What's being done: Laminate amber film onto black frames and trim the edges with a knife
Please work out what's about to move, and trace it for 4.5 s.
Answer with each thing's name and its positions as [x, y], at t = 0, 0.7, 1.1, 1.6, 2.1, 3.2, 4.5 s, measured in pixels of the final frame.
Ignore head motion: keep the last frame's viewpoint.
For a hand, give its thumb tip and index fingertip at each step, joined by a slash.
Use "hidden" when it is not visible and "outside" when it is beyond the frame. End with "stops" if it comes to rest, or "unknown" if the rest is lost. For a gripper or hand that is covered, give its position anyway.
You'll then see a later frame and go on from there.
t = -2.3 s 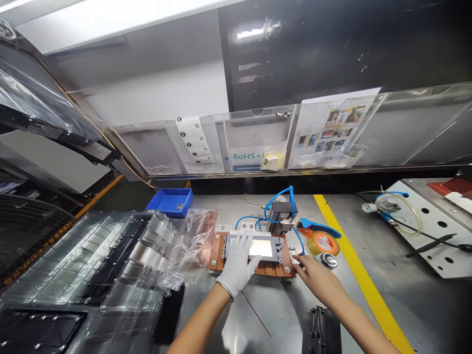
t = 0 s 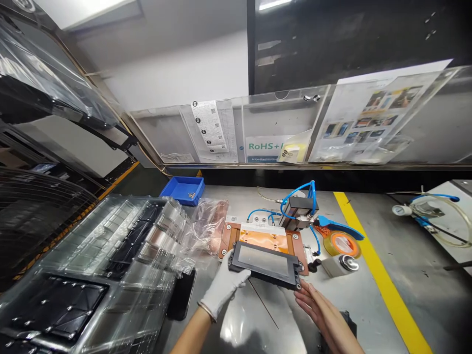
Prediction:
black plastic frame with window: [264, 264] [265, 241] [266, 243] [264, 246] [265, 312] [243, 352] outside
left hand: [247, 267]/[233, 252] [261, 257]/[260, 225] [262, 261]/[261, 228] [242, 246]/[240, 246] [227, 286]/[225, 276] [225, 267]/[239, 296] [243, 282]/[250, 309]
right hand: [310, 284]/[296, 281] [311, 269]/[308, 260] [315, 265]/[313, 265] [292, 256]/[290, 254] [311, 335]/[299, 306] outside/[263, 338] outside/[245, 331]

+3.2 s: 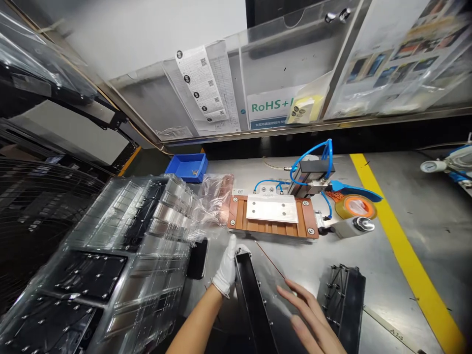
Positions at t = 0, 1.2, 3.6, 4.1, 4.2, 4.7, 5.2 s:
black plastic frame with window: [254, 305] [258, 315] [274, 324] [254, 303] [251, 299] [237, 284] [237, 284]
amber film sheet: hidden hidden hidden [323, 278] [314, 278] [289, 290] [279, 308]
left hand: [232, 236]/[248, 260] [251, 248]/[260, 270] [279, 274]/[283, 296] unknown
right hand: [288, 318]/[273, 293] [268, 315]/[255, 289] unknown

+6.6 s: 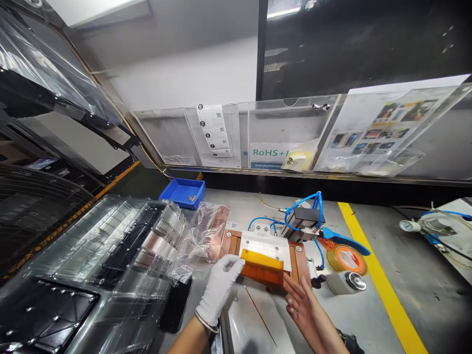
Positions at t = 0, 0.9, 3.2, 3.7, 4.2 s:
black plastic frame with window: [222, 336] [222, 336] [266, 294] [265, 262] [264, 253]
amber film sheet: [263, 267] [266, 254] [265, 257] hidden hidden
left hand: [244, 260]/[243, 265] [240, 250]/[237, 253] [259, 295]/[247, 282] [257, 286]/[259, 276] [266, 281]/[274, 270]

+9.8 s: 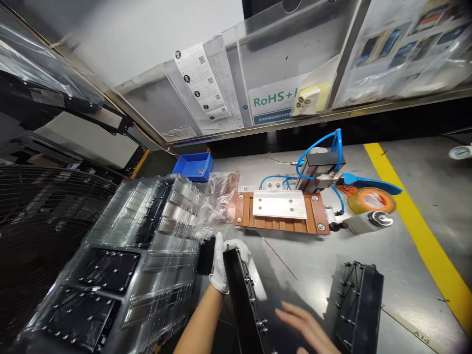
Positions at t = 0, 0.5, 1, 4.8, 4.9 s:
black plastic frame with window: [245, 303] [260, 317] [263, 321] outside outside
left hand: [213, 236]/[243, 261] [250, 248]/[261, 259] [264, 271]/[271, 264] outside outside

